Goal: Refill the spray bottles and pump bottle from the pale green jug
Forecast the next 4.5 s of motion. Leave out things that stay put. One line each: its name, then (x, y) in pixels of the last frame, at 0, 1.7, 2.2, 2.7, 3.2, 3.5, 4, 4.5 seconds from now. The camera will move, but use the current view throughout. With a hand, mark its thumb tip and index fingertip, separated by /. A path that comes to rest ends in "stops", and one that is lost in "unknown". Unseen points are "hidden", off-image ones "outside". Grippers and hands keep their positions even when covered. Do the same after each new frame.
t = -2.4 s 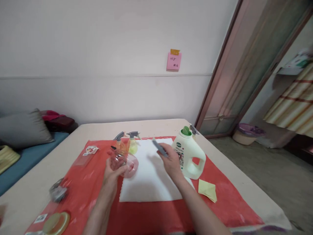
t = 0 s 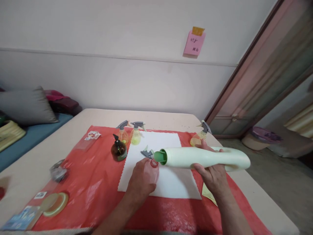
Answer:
pale green detergent jug: (204, 158) (215, 161) (217, 161) stops
right hand: (195, 161)/(191, 148) (190, 169)/(200, 147) stops

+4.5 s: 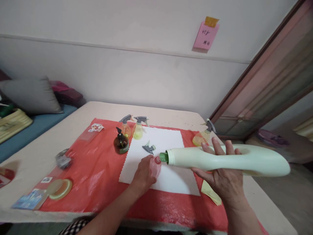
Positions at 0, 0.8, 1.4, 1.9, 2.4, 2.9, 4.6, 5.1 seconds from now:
pale green detergent jug: (225, 160) (226, 159) (227, 159) (228, 160) (227, 159) (227, 159) (219, 160) (192, 148)
pink translucent spray bottle: (155, 166) (155, 167) (155, 166) (155, 166) (155, 166) (155, 166) hidden (143, 154)
right hand: (192, 165)/(204, 143) (192, 165)/(204, 143) (191, 165)/(203, 143) (192, 166)/(203, 143) (191, 165)/(203, 143) (191, 164)/(203, 143) (192, 163)/(204, 144) (210, 145)/(199, 141)

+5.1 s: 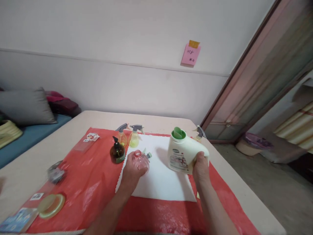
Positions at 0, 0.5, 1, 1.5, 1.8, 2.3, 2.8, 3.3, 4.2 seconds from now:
pale green detergent jug: (186, 153) (176, 146) stops
pink translucent spray bottle: (140, 162) (130, 158) (128, 159) (138, 166) (148, 171) (149, 173) (149, 172) (147, 171) (159, 196)
grey trigger spray head: (147, 155) (147, 155) (142, 156) (179, 144) (185, 148) (158, 158) (159, 156) (157, 154) (164, 165)
left hand: (145, 166)/(138, 153) (135, 159)/(124, 149) (131, 161)/(123, 149) (140, 171)/(137, 158) (148, 175)/(145, 161) (149, 181)/(149, 163) (153, 177)/(146, 160) (154, 174)/(146, 159) (158, 200)/(161, 172)
right hand: (200, 150)/(192, 147) (187, 149)/(182, 147) (143, 157)/(143, 154) (173, 147)/(176, 140) (178, 155)/(179, 147) (153, 165)/(152, 161) (152, 163)/(152, 156) (149, 164)/(149, 154) (159, 175)/(155, 164)

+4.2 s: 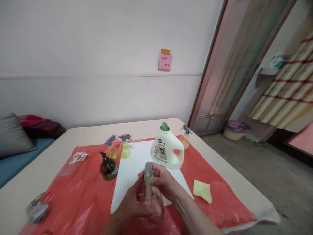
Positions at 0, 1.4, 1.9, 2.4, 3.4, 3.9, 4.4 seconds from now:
pink translucent spray bottle: (152, 206) (185, 169) (196, 152) (192, 153) stops
grey trigger spray head: (148, 174) (196, 138) (205, 141) (197, 140) stops
dark green pump bottle: (109, 169) (109, 169) (109, 169) (109, 169) (127, 176) (140, 181) (112, 168)
black pump head: (104, 156) (104, 156) (104, 156) (104, 156) (127, 161) (144, 164) (158, 153)
left hand: (153, 211)/(153, 179) (143, 179)/(131, 167) (136, 174)/(126, 168) (139, 179)/(133, 174) unknown
right hand: (147, 184)/(144, 173) (188, 149)/(187, 146) (198, 144)/(200, 143) (197, 145)/(200, 144) (158, 160)/(157, 153) (138, 172)/(138, 165) (154, 157)/(153, 153)

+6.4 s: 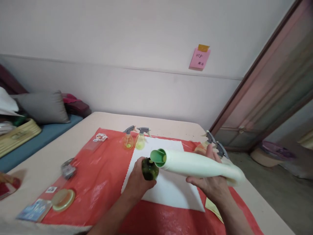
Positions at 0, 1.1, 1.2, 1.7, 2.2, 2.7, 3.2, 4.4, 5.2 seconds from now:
pale green detergent jug: (200, 166) (217, 171) (218, 172) (221, 171) (223, 171) stops
dark green pump bottle: (150, 170) (152, 175) stops
left hand: (152, 181)/(147, 161) (152, 187)/(150, 164) stops
right hand: (188, 179)/(211, 146) (189, 182)/(200, 153) stops

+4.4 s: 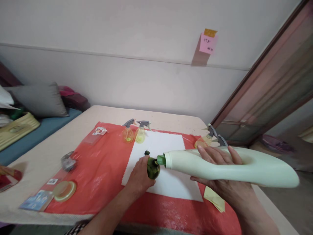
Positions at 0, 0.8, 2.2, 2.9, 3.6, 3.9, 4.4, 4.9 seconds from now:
pale green detergent jug: (228, 166) (229, 166) (230, 166) (230, 166) (230, 166) (228, 165) (197, 158) (175, 141)
dark green pump bottle: (153, 169) (153, 169) (153, 169) (153, 169) (153, 169) (152, 169) (147, 161) (133, 153)
left hand: (151, 180)/(151, 158) (151, 180)/(150, 157) (151, 180)/(150, 158) (150, 181)/(151, 158) (151, 181)/(151, 159) (150, 181)/(151, 159) (149, 172)/(143, 151) (137, 157)/(127, 143)
right hand: (193, 173)/(201, 147) (193, 174)/(200, 146) (193, 173)/(201, 146) (193, 173)/(200, 146) (192, 173)/(199, 146) (191, 173)/(198, 146) (185, 161)/(194, 142) (178, 138)/(178, 137)

